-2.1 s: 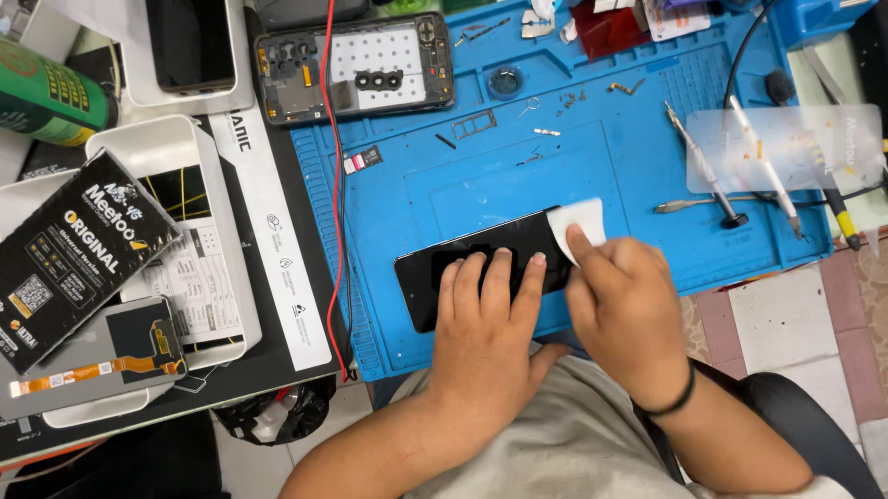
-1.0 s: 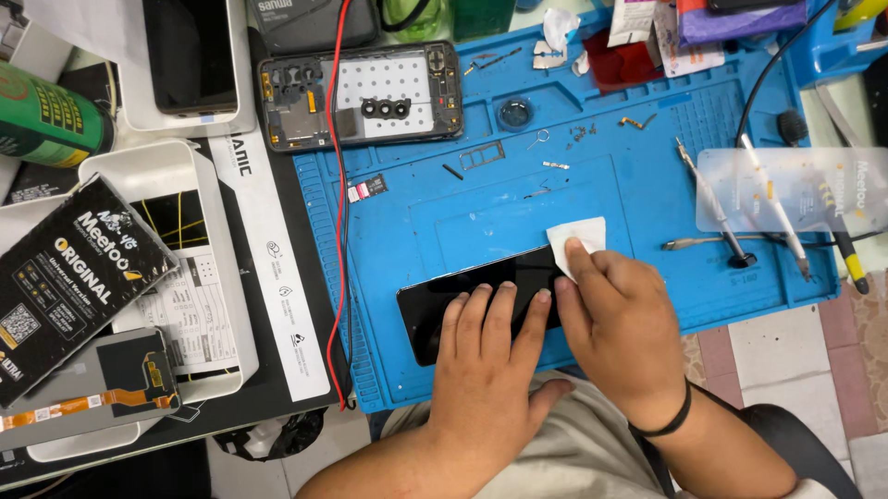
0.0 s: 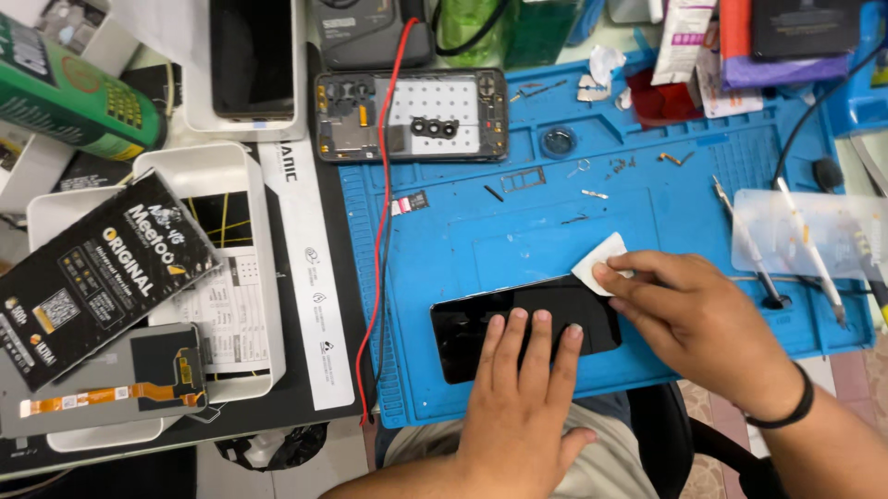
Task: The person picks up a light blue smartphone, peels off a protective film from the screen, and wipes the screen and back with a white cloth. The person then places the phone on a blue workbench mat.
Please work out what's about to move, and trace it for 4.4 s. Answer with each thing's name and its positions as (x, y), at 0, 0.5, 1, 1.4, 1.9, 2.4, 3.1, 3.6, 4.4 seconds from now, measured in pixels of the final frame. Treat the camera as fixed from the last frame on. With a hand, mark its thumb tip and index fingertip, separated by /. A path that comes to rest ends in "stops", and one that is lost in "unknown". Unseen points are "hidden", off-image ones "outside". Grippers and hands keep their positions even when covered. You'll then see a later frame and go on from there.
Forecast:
smartphone with black screen: (524, 328) (525, 325) (498, 329) (520, 322) (525, 322) (519, 327) (472, 333) (472, 335) (503, 309)
white cleaning cloth: (601, 265) (524, 271) (449, 279) outside outside (655, 153) (436, 277) (436, 279) (496, 265)
left hand: (596, 437)/(574, 326) (595, 439)/(571, 324) (596, 442)/(567, 330) (594, 447)/(566, 334) (592, 448)/(568, 335) (594, 456)/(564, 339) (596, 450)/(570, 341) (593, 450)/(566, 337) (586, 445)/(557, 335)
right hand: (613, 305)/(591, 274) (575, 301)/(527, 279) (512, 307)/(466, 286) outside outside (660, 167)/(634, 119) (489, 309)/(441, 291) (492, 306)/(442, 292) (533, 295)/(481, 281)

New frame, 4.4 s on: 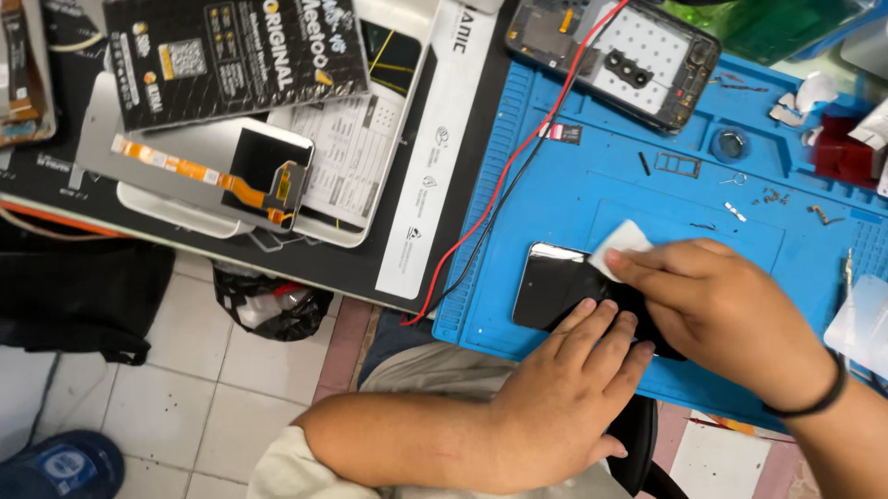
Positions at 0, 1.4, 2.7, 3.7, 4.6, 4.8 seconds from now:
smartphone with black screen: (590, 297) (613, 308) (623, 307) stops
white cleaning cloth: (619, 251) (634, 253) (666, 346) (618, 339) (631, 338) (613, 332)
left hand: (620, 457)/(646, 345) (631, 458)/(660, 352) (594, 296)/(595, 252) stops
right hand: (640, 296)/(596, 260) (661, 305)/(623, 261) (656, 380)/(640, 355) (623, 374)/(600, 344) (620, 363)/(601, 342) (617, 369)/(602, 344)

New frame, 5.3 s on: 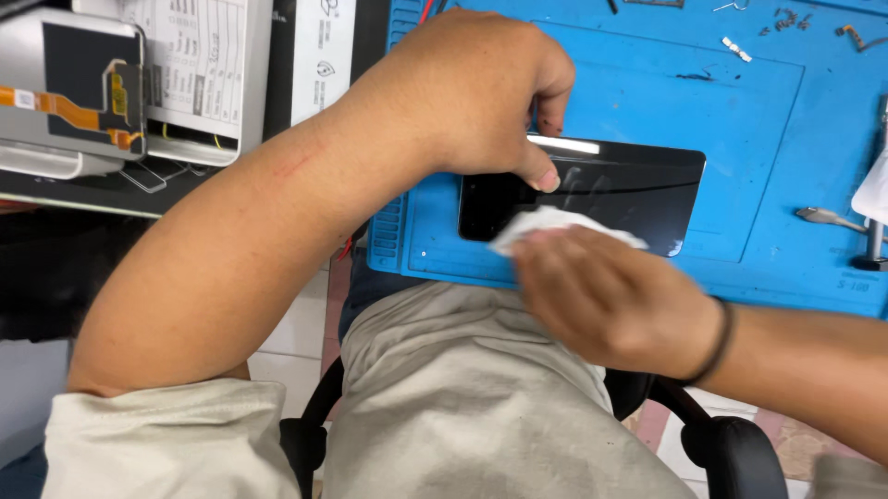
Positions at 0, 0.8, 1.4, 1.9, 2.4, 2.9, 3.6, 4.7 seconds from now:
smartphone with black screen: (580, 194) (581, 199) (584, 198) (589, 198) (584, 194) (575, 194) (598, 193) (554, 189)
white cleaning cloth: (555, 229) (616, 240) (504, 227) (577, 234) (643, 238) (781, 233) (808, 287) outside
left hand: (542, 183)/(537, 128) (543, 188)/(539, 131) (542, 190)/(542, 130) (552, 189)/(550, 127) (547, 188)/(549, 125) (541, 184)/(540, 126) (609, 232)/(572, 170) (534, 317)/(497, 206)
right hand: (557, 266)/(542, 244) (607, 276)/(592, 253) (537, 273)/(519, 249) (575, 278)/(558, 254) (612, 287)/(599, 251) (771, 288)/(758, 251) (825, 304)/(854, 252) outside

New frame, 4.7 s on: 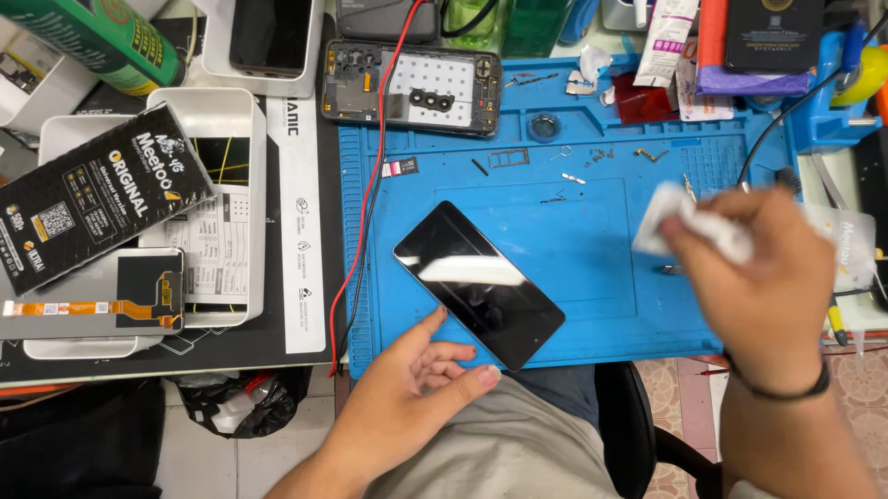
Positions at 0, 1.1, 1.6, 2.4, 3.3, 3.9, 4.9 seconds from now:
smartphone with black screen: (480, 286) (464, 277) (464, 277) (475, 275) (475, 280) (481, 284) (475, 280)
white cleaning cloth: (683, 226) outside outside (525, 278) (488, 241) (536, 287) (497, 250)
left hand: (483, 382)/(445, 306) (458, 325)/(438, 308) (466, 333)/(446, 310) (523, 383)/(516, 316) (524, 375)/(515, 315) stops
right hand: (668, 220)/(710, 215) outside (604, 10)/outside (534, 322)/(522, 264) (512, 272)/(483, 229) (549, 310)/(523, 267) (523, 280)/(500, 246)

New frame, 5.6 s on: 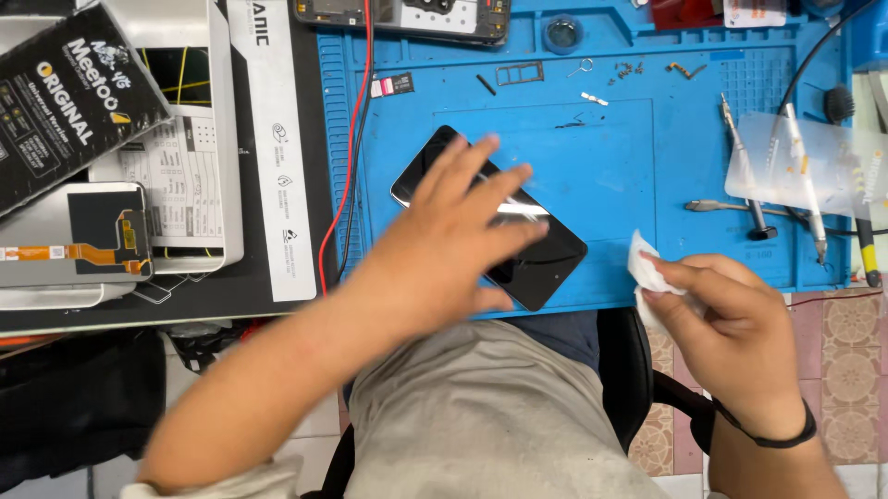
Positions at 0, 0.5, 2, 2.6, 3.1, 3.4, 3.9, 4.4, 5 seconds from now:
smartphone with black screen: (493, 219) (506, 215) (492, 214) (493, 209) (489, 204) stops
white cleaning cloth: (651, 276) (697, 265) (583, 215) (593, 173) (593, 158) (596, 151) (596, 151) (594, 213) (576, 275)
left hand: (505, 306)/(542, 225) (553, 285)/(533, 195) (540, 328)/(530, 232) (542, 325)/(536, 230) (546, 317)/(536, 226) stops
right hand: (654, 296)/(655, 267) (696, 278)/(699, 248) (585, 229)/(588, 209) (597, 209)/(595, 187) (596, 194)/(596, 171) (596, 188)/(595, 162) (592, 196)/(596, 164) (592, 243)/(597, 217) (614, 295)/(605, 272)

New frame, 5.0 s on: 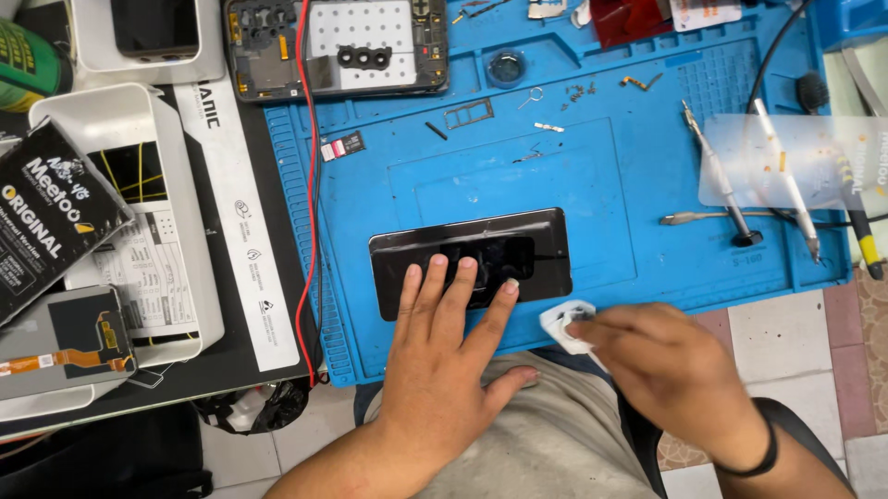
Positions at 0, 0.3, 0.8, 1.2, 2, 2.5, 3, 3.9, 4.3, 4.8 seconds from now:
smartphone with black screen: (470, 263) (477, 270) (477, 270) (477, 270) (471, 276) (475, 268) (478, 266) (493, 268) stops
white cleaning cloth: (569, 324) (666, 319) (645, 383) (631, 392) outside outside (606, 50) (412, 311) (505, 296) (551, 290)
left hand: (535, 374)/(513, 287) (601, 408)/(560, 314) (613, 409)/(610, 380) (570, 409)/(585, 342) (427, 321)/(395, 311) (423, 308)/(398, 291) (408, 291)/(393, 269) (404, 279)/(386, 236) (400, 283)/(385, 242) (401, 284)/(385, 245)
right hand: (611, 342)/(598, 319) (678, 336)/(673, 304) (637, 411)/(631, 324) (638, 411)/(622, 355) outside unknown

